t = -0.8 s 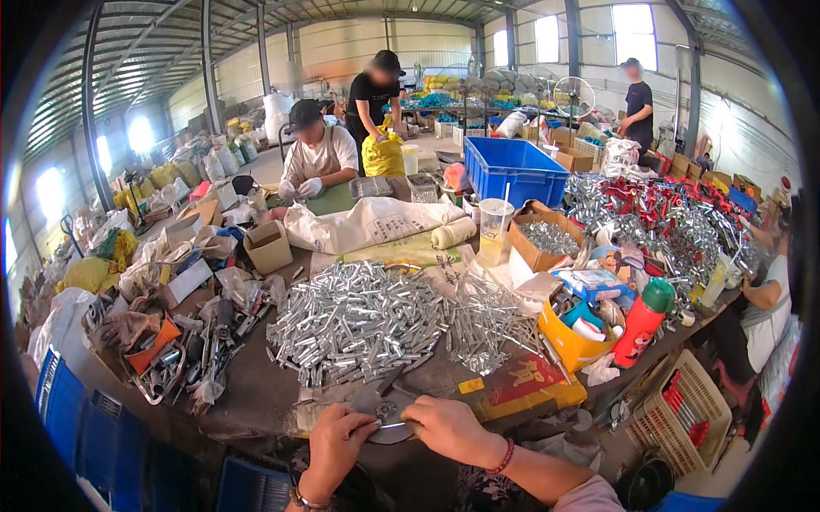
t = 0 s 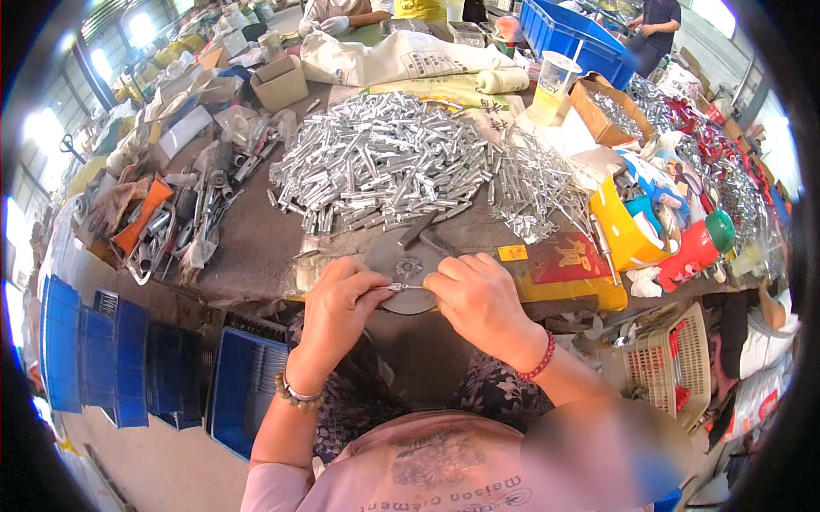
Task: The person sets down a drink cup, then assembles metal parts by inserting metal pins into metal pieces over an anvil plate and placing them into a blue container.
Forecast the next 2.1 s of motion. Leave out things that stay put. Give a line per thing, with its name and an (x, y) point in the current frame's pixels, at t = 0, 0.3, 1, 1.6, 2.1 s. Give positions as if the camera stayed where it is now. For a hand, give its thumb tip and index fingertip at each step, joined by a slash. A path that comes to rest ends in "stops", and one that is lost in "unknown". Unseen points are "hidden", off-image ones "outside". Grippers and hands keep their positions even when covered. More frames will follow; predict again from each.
right hand: (442, 292)/(441, 294) (437, 295)/(437, 297) (509, 231)/(512, 222) (487, 237)/(481, 228) (405, 289)/(389, 257)

